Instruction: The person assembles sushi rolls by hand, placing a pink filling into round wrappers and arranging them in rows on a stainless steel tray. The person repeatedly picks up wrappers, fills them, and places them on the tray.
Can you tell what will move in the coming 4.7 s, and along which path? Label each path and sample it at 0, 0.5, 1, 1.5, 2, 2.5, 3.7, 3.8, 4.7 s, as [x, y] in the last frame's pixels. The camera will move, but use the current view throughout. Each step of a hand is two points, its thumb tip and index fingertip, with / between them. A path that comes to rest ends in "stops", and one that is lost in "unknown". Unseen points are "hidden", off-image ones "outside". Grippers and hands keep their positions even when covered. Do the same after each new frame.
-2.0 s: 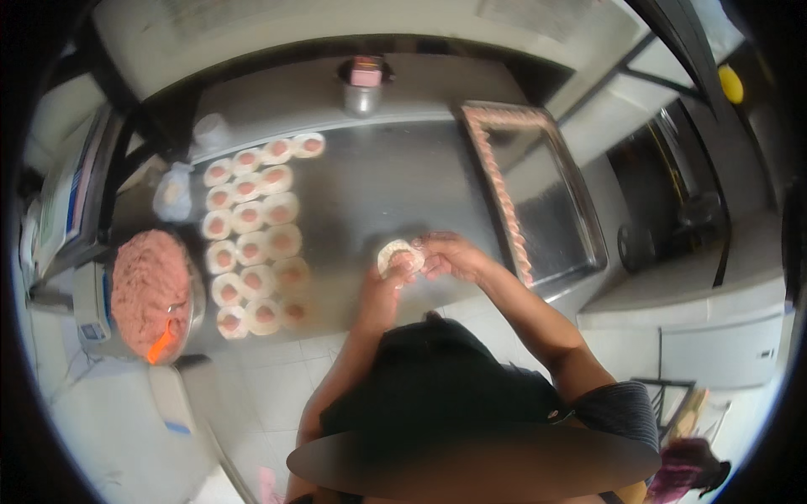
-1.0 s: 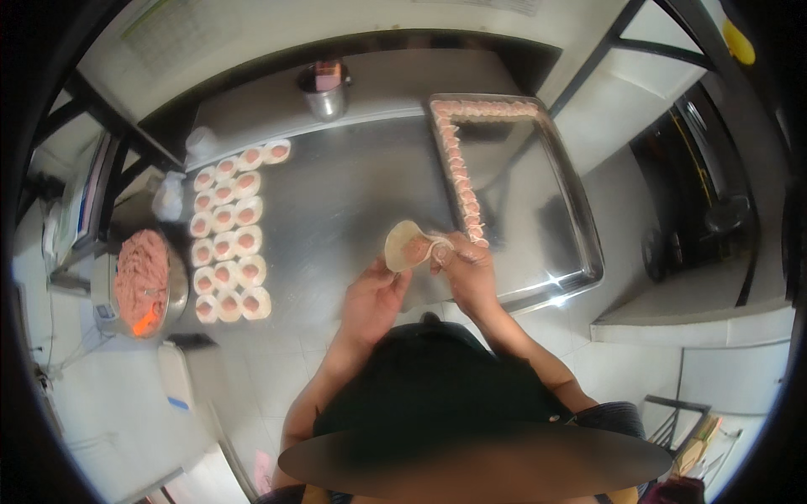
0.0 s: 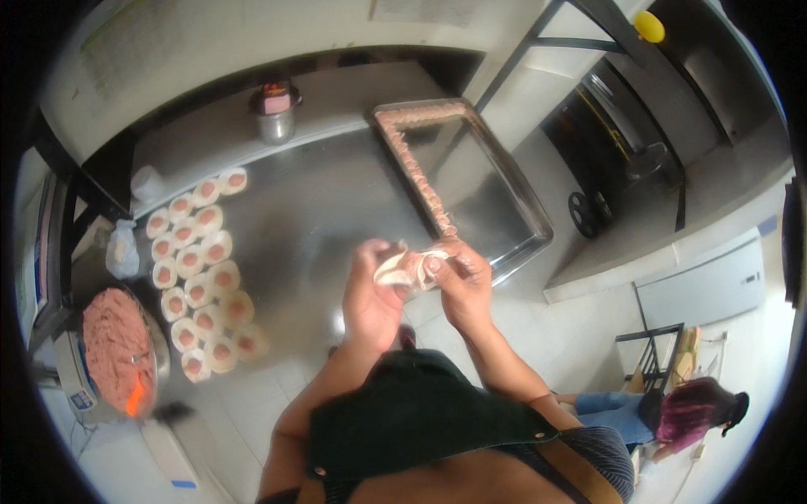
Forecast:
pink-filled dumpling in a round wrapper: [409, 268] [452, 262] [441, 295] [392, 319] [381, 245] [360, 250] [515, 241] [511, 245] [413, 245]
left hand: [374, 263]/[380, 246] [439, 273]/[442, 255] [450, 320]/[428, 305] [393, 342]/[362, 294] [350, 267]/[365, 247] [336, 276]/[345, 249] [459, 268]/[456, 244] [470, 268]/[477, 243] [365, 296]/[345, 289]
right hand: [428, 267]/[429, 255] [494, 264]/[489, 227] [465, 301]/[456, 271] [415, 329]/[397, 287] [355, 278]/[357, 248] [325, 281]/[336, 251] [515, 248]/[514, 237] [514, 253]/[511, 241] [414, 255]/[406, 234]

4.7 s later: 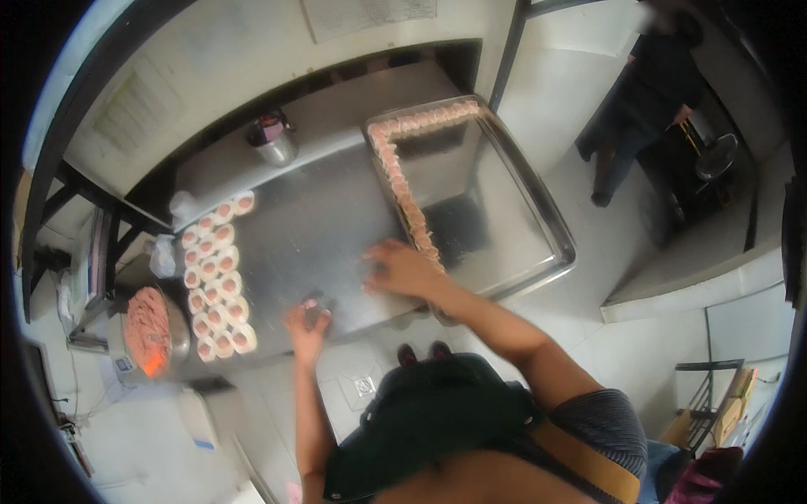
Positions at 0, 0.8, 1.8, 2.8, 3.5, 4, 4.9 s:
pink-filled dumpling in a round wrapper: [380, 268] [369, 294] stops
left hand: [327, 314]/[313, 305] [366, 142]/[366, 135] [373, 153]/[372, 142] [378, 151]/[374, 146] [382, 165]/[381, 157] [386, 172]/[382, 168] [390, 187]/[389, 176]
right hand: [374, 279]/[370, 257] [390, 145]/[394, 144] [393, 150]/[392, 145] [395, 160]/[395, 156] [403, 170]/[404, 164] [406, 179]/[406, 174] [416, 187]/[416, 180]

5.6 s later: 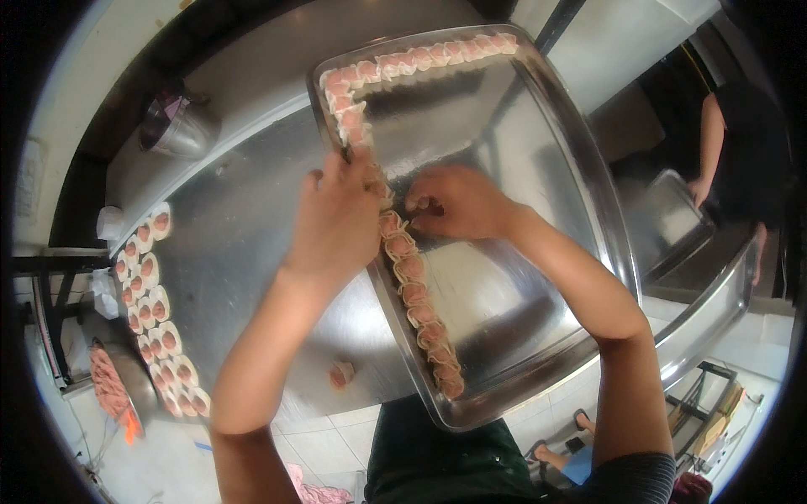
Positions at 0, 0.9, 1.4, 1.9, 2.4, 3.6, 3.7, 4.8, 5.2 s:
left hand: [365, 223]/[370, 202] [380, 240]/[379, 216] [391, 261]/[386, 232] [400, 289]/[398, 273] [400, 311]/[401, 296] [403, 331]/[410, 309] [403, 340]/[411, 316] [392, 328]/[389, 299] [435, 360]/[429, 343]
right hand: [421, 219]/[419, 206] [418, 233]/[413, 219] [427, 257]/[420, 242] [438, 288]/[434, 274] [444, 302]/[436, 285] [439, 326]/[433, 306] [442, 331]/[435, 311] [413, 318]/[414, 302] [470, 347]/[458, 329]

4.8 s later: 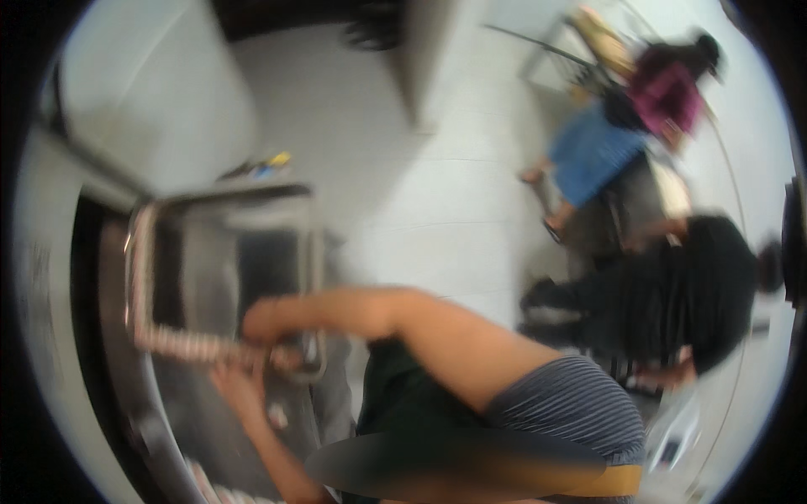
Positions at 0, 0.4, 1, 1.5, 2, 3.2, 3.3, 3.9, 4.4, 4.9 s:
pink-filled dumpling in a round wrapper: [277, 416] [277, 416] [277, 416] [277, 416] [277, 416] [253, 285] [257, 304] stops
left hand: [256, 363]/[240, 357] [285, 348]/[273, 346] [270, 356]/[262, 350] [294, 419]/[276, 416] [331, 456]/[320, 459] [264, 400]/[264, 402] [256, 403]/[259, 405] stops
right hand: [266, 346]/[261, 339] [293, 319]/[282, 321] [293, 323]/[281, 319] [304, 329]/[290, 315] [287, 335]/[268, 319] [279, 280]/[254, 272] [278, 288]/[252, 283] [157, 297]/[140, 308] [155, 306]/[141, 318] [162, 301]/[149, 321]

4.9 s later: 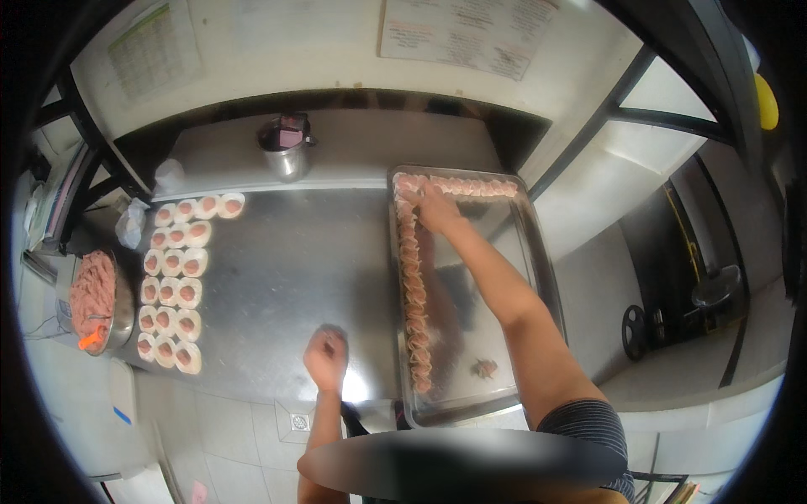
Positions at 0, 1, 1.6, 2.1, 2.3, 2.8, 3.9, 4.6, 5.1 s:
right hand: [427, 212]/[404, 192] [437, 241]/[409, 222] [443, 261]/[414, 242] [447, 275]/[415, 259] [446, 280]/[415, 265] [451, 299]/[419, 285] [458, 341]/[422, 332] [460, 369]/[426, 361] [484, 382]/[466, 355]

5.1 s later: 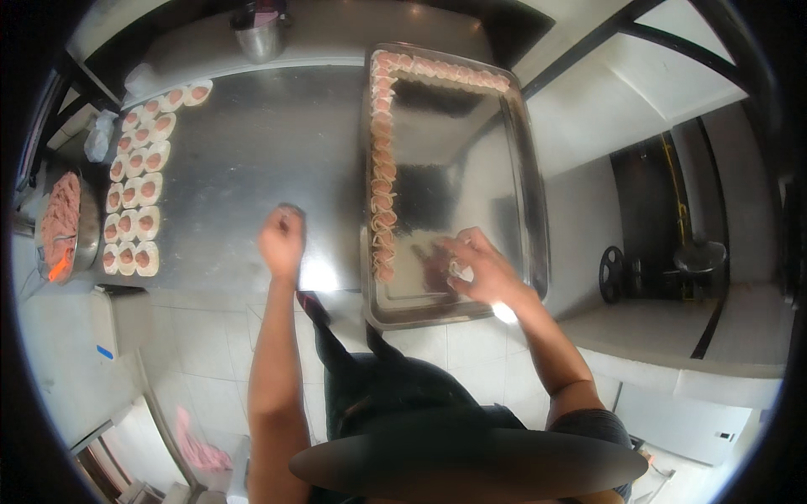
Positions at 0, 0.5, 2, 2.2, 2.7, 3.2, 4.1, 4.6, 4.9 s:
pink-filled dumpling in a round wrapper: [460, 270] [389, 289] hidden hidden [387, 293] [387, 293] hidden hidden hidden
round wrapper with pink filling: [198, 92] [198, 92] [226, 207] [242, 201] [341, 215] [347, 263] [245, 256] [218, 274] [246, 276]
left hand: [294, 214]/[293, 215] [331, 268]/[327, 254] [208, 200]/[232, 194] [223, 191]/[246, 185] [343, 220]/[352, 212] [344, 258]/[352, 254] [206, 263]/[228, 253] [172, 271]/[189, 250] [206, 275]/[223, 263]
right hand: [456, 281]/[437, 246] [394, 300]/[394, 276] [222, 222]/[218, 206] [250, 210]/[265, 200] [368, 225]/[371, 225] [383, 260]/[379, 262] [259, 268]/[255, 255] [224, 266]/[223, 246] [238, 307]/[242, 274]

